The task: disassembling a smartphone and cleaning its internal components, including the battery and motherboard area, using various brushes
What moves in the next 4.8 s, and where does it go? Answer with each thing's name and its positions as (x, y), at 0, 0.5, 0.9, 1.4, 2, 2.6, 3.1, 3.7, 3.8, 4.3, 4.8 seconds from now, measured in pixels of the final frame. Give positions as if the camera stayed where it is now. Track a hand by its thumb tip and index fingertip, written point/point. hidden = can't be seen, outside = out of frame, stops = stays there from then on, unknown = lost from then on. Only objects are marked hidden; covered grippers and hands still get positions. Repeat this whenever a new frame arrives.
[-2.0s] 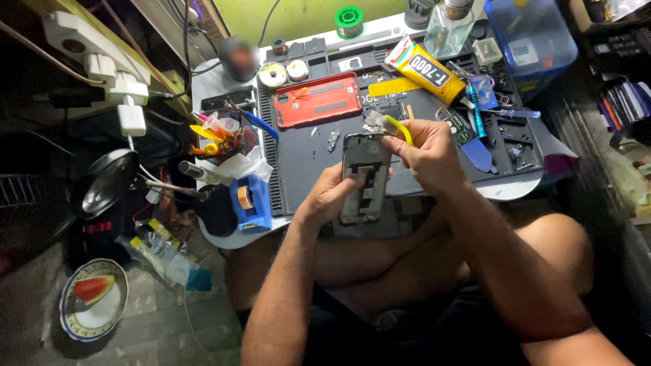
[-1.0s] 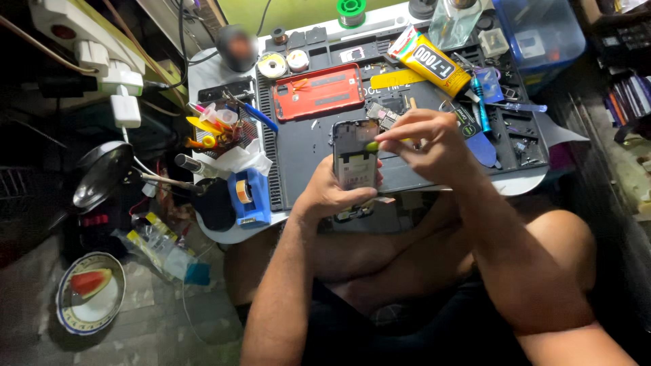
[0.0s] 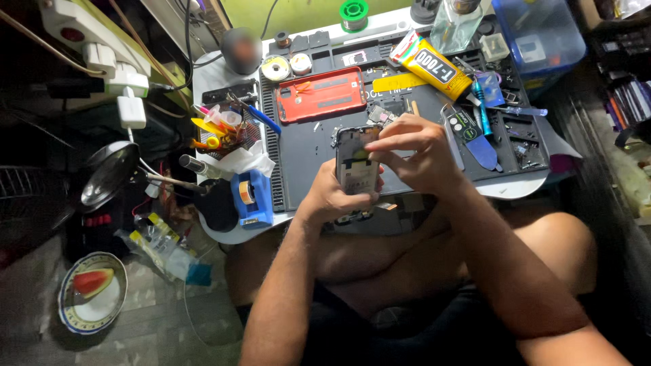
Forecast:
yellow-green toothbrush: (368, 153) (412, 129) (409, 143) (409, 134) (412, 139) (418, 141) (404, 137) (413, 137) (400, 142) (413, 143) (403, 140)
left hand: (380, 204)/(376, 180) (380, 199)/(376, 170) (377, 199)/(374, 172) (375, 188)/(375, 175) (342, 156)/(368, 153) (342, 156)/(366, 147) (344, 156)/(370, 147) (345, 156)/(369, 148) (343, 154)/(369, 146) (377, 180)/(376, 166) (371, 193)/(374, 167)
right hand: (366, 153)/(368, 151) (392, 126)/(394, 123) (388, 144)/(390, 143) (393, 132)/(394, 132) (395, 132)/(393, 135) (406, 137)/(404, 135) (390, 130)/(387, 133) (400, 132)/(395, 130) (381, 141)/(379, 135) (400, 139)/(395, 138) (391, 133)/(385, 132)

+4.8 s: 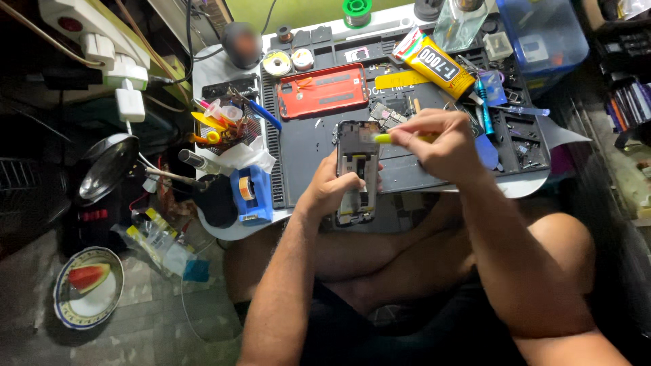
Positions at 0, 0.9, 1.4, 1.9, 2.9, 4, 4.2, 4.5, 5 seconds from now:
yellow-green toothbrush: (407, 137) (391, 134) (385, 133) (386, 134) (405, 143) (406, 145) (419, 135) (420, 134) (402, 150)
left hand: (374, 191)/(377, 165) (374, 193)/(378, 164) (380, 193)/(382, 166) (377, 193)/(377, 168) (370, 192)/(378, 160) (372, 189)/(377, 155) (376, 190)/(380, 161) (373, 188)/(375, 160) (355, 161)/(357, 142)
right hand: (394, 131)/(389, 129) (378, 135)/(376, 129) (374, 131)/(374, 125) (375, 132)/(377, 127) (388, 141)/(387, 138) (391, 144)/(386, 144) (406, 131)/(406, 133) (411, 130)/(411, 133) (388, 152)/(386, 143)

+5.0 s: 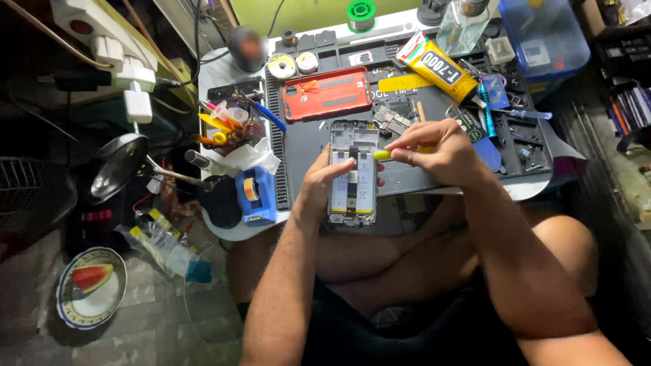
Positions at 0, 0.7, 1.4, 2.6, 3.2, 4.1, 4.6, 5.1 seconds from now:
opened smartphone with exposed battery: (353, 173) (354, 175) (356, 176) (367, 181) stops
yellow-green toothbrush: (405, 153) (404, 156) (412, 139) (388, 154) (414, 140) (376, 163) (375, 161) (401, 128)
left hand: (359, 163)/(361, 144) (356, 163)/(358, 148) (363, 165)/(367, 146) (375, 191)/(376, 152) (377, 193)/(377, 144) (374, 193)/(376, 152) (369, 195)/(372, 163) (386, 202)/(383, 166)
right hand: (391, 155)/(389, 145) (388, 155)/(387, 149) (399, 139)/(399, 137) (373, 151)/(373, 150) (400, 139)/(399, 140) (370, 163)/(367, 161) (374, 157)/(370, 161) (398, 127)/(397, 130)

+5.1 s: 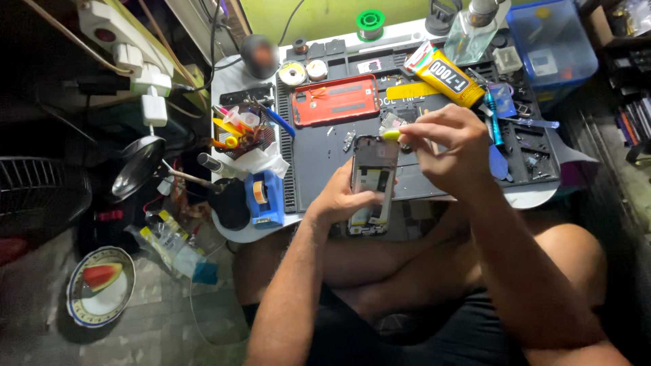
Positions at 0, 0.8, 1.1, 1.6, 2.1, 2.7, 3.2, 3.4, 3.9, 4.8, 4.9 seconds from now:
yellow-green toothbrush: (405, 132) (385, 153) (394, 128) (415, 131) (438, 128) (410, 144) (400, 152) (431, 140) (411, 148) (411, 134) (395, 149)
left hand: (390, 205)/(387, 169) (378, 190)/(379, 170) (386, 196)/(392, 174) (377, 184)/(381, 161) (370, 180)/(375, 134) (366, 178)/(375, 129) (367, 181)/(372, 134) (367, 181)/(372, 132) (368, 179)/(373, 136) stops
right hand: (402, 132)/(401, 134) (375, 150)/(372, 149) (396, 128)/(392, 126) (407, 131)/(406, 121) (425, 121)/(423, 117) (392, 139)/(391, 137) (388, 150)/(386, 147) (423, 135)/(421, 136) (401, 142)/(396, 142) (403, 130)/(403, 127) (385, 146)/(384, 143)

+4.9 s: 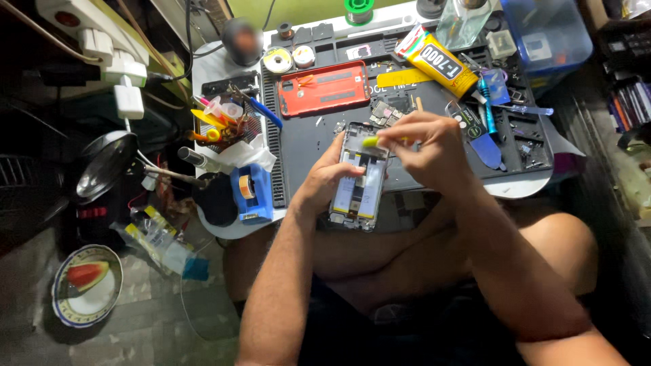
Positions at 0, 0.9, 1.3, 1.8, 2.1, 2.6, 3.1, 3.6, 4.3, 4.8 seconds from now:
opened smartphone with exposed battery: (359, 176) (354, 164) (355, 159) (348, 162) (351, 163) (357, 163) (351, 162) (355, 176) (358, 180) (357, 183)
yellow-green toothbrush: (389, 141) (475, 92) (447, 98) (443, 97) (440, 96) (435, 94) stops
wooden-handled small brush: (419, 104) (419, 104) (419, 104) (419, 104) (422, 147) (410, 110) (377, 63) (424, 71) (391, 92) (374, 100)
left hand: (361, 174)/(362, 129) (345, 150)/(352, 133) (330, 138)/(345, 116) (318, 138)/(343, 118) (323, 140)/(347, 119) (334, 149)/(348, 117) (341, 139)/(356, 117) (338, 129)/(381, 124) (346, 133)/(380, 127) (348, 134)/(380, 126)
right hand: (379, 138)/(377, 134) (469, 86)/(472, 76) (444, 104)/(448, 98) (435, 115)/(436, 115) (424, 128)/(432, 124) (424, 82)/(437, 70) (424, 72)/(426, 60) (398, 107)/(408, 101) (376, 117)/(394, 117) (377, 115)/(396, 118)

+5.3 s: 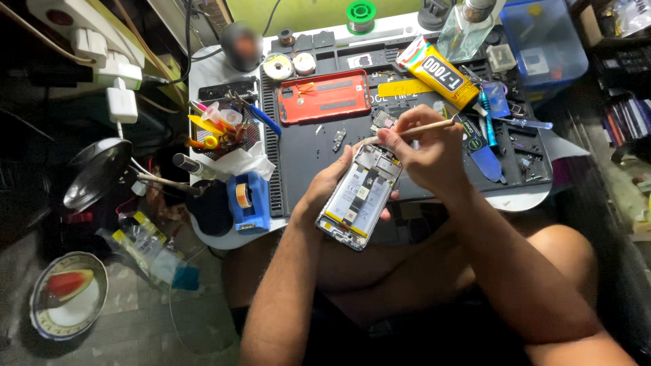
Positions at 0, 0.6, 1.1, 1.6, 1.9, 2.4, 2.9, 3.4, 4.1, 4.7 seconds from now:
wooden-handled small brush: (415, 131) (415, 133) (418, 134) (420, 132) (411, 135) (429, 130) (428, 133) (430, 132) (426, 129) (422, 126)
left hand: (350, 146)/(382, 137) (351, 148)/(381, 138) (353, 149)/(383, 138) (359, 154)/(380, 134) (367, 197)/(383, 135) (367, 204)/(382, 135) (369, 205)/(381, 136) (370, 204)/(381, 137) (370, 204)/(378, 142) (361, 195)/(376, 136)
right hand: (379, 130)/(397, 132) (377, 138)/(394, 139) (387, 145)/(399, 142) (387, 146)/(396, 139) (378, 153)/(384, 134) (399, 147)/(406, 131) (397, 151)/(403, 139) (400, 145)/(408, 130) (401, 141)/(407, 136) (396, 138)/(405, 134)

